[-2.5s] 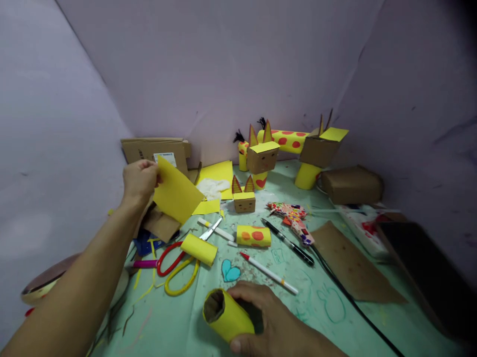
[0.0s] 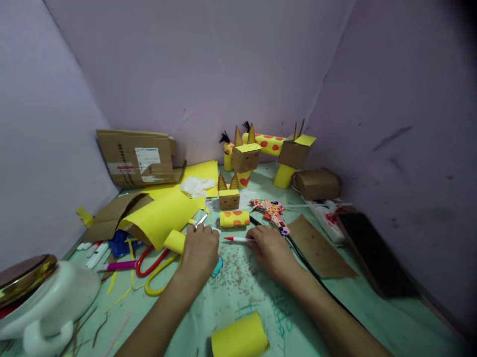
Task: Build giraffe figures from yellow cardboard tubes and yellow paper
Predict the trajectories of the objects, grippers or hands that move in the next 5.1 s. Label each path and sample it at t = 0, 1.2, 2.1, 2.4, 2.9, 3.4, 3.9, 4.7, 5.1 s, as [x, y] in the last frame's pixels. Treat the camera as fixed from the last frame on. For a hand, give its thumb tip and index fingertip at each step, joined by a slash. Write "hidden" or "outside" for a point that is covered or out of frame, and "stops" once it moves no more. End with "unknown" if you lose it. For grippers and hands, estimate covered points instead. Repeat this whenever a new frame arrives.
yellow cardboard tube: [239, 338] [239, 338] [239, 338] [239, 338] [236, 337] [333, 261] [298, 304] [276, 279] [278, 301]
yellow cardboard tube: [177, 242] [177, 242] [177, 242] [177, 242] [177, 242] [177, 242] [177, 242] [228, 300] [247, 330]
yellow paper sheet: [164, 216] [164, 216] [164, 216] [164, 216] [162, 216] [216, 217] [266, 327] stops
white marker cap: [216, 231] [215, 230] [225, 242] [224, 238] stops
left hand: [213, 243]/[217, 240] [218, 224]/[213, 221] [232, 236]/[227, 241] [197, 222]/[190, 213] [154, 224]/[142, 245] [194, 246]/[193, 241] [223, 299]/[220, 286] [229, 264]/[219, 248] [245, 288]/[241, 291]
right hand: [251, 240]/[248, 241] [253, 241]/[248, 240] [250, 245]/[244, 247] [248, 248]/[240, 240] outside/[228, 337] [323, 270]/[315, 248] [292, 322]/[290, 283] [279, 290]/[272, 262] [280, 308]/[279, 280]

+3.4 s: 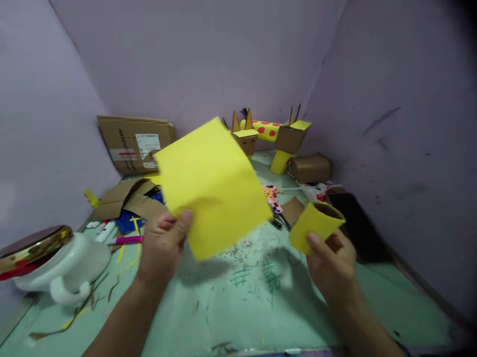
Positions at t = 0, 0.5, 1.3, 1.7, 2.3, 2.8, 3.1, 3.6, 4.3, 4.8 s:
yellow cardboard tube: [316, 227] [284, 264] [267, 248] [268, 265] [291, 254] [270, 235] [245, 226] [246, 274] [245, 279] [246, 282]
yellow cardboard tube: [178, 215] [178, 215] [223, 263] [239, 286] [192, 210] [182, 208] stops
yellow paper sheet: [212, 188] [256, 282] [256, 282] [256, 282] [256, 282] [250, 268] [234, 245] [236, 240] stops
left hand: [193, 213]/[193, 212] [220, 263]/[217, 254] [225, 234]/[216, 224] [239, 253]/[236, 259] [184, 215]/[179, 216] [212, 229]/[208, 226] [198, 223]/[196, 220] [242, 286]/[245, 262] [245, 293]/[246, 269] [244, 295]/[245, 272]
right hand: [306, 233]/[302, 219] [278, 277]/[278, 247] [268, 253]/[264, 235] [269, 269]/[269, 249] [287, 264]/[288, 244] [271, 246]/[269, 227] [250, 235]/[245, 216] [253, 295]/[248, 258] [266, 305]/[263, 266] [271, 299]/[262, 270]

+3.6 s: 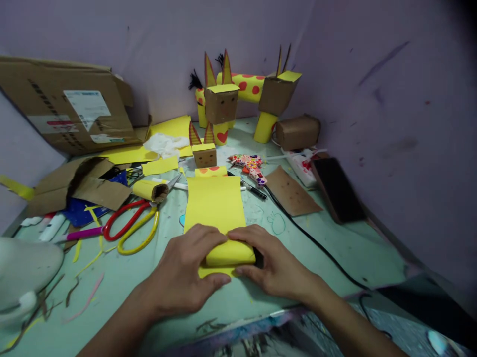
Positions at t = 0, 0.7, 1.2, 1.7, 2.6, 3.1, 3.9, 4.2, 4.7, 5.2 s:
yellow cardboard tube: [229, 253] [230, 258] [232, 261] stops
yellow cardboard tube: [149, 190] [149, 190] [149, 190] [149, 190] [149, 190] [164, 189] [227, 234] [228, 233] [213, 229] [136, 194]
left hand: [224, 267]/[227, 242] [228, 272]/[228, 248] [227, 274]/[227, 251] [226, 272]/[226, 252] unknown
right hand: [237, 273]/[230, 237] [250, 280]/[246, 242] [255, 273]/[246, 246] [253, 288]/[246, 250] [254, 275]/[246, 251] [253, 278]/[245, 252] [253, 275]/[253, 230] [254, 272]/[254, 226] [255, 272]/[253, 245] [253, 274]/[248, 252]

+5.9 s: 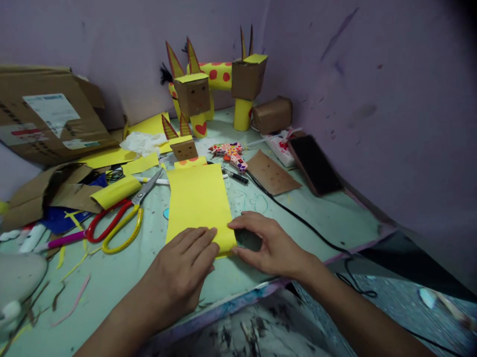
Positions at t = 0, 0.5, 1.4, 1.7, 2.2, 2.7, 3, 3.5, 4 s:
left hand: [207, 263]/[220, 251] [207, 257]/[219, 245] [203, 253]/[218, 242] [206, 258]/[219, 242] [206, 248]/[216, 232] [206, 250]/[214, 231] [200, 251]/[212, 231] [200, 262]/[212, 231] [193, 256]/[212, 230]
right hand: [235, 250]/[230, 230] [235, 261]/[245, 254] [239, 250]/[241, 254] [240, 250]/[240, 258] [239, 244]/[242, 249] [235, 242]/[244, 241] [234, 246]/[236, 240] [258, 172]/[260, 173] [229, 163]/[239, 162]

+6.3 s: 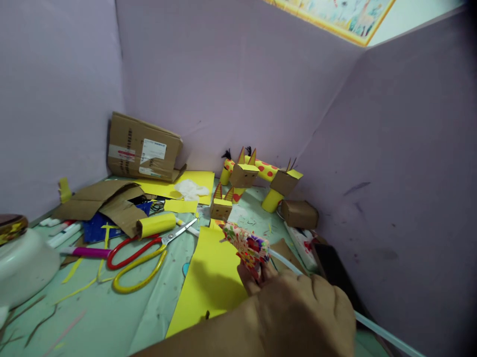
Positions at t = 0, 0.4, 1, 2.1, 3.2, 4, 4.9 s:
yellow cardboard tube: hidden [244, 326] [232, 327] [234, 322] stops
floral hot glue gun: hidden [291, 251] outside outside outside outside outside
left hand: [333, 304]/[326, 308] [251, 297]/[264, 301] [217, 345]/[225, 307] [220, 316]/[228, 305] [205, 326]/[229, 303] [203, 336]/[229, 308] [208, 333]/[229, 306]

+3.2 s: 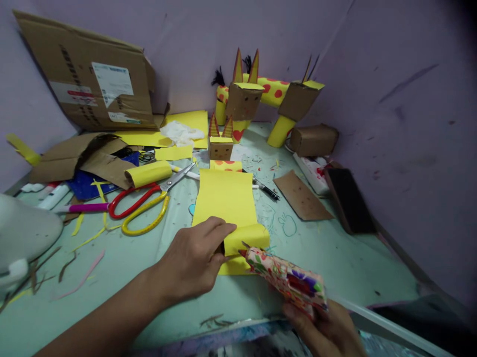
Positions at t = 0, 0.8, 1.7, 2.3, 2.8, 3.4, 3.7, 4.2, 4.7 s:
floral hot glue gun: [287, 279] [277, 281] [283, 280] [293, 279] [303, 277] [311, 274] [312, 273] [304, 173] [269, 164]
right hand: [281, 302]/[269, 275] [267, 301]/[262, 259] [281, 299]/[274, 258] [290, 298]/[280, 258] [298, 295]/[290, 257] [307, 297]/[298, 284] [309, 295]/[299, 288] [295, 178]/[297, 182] unknown

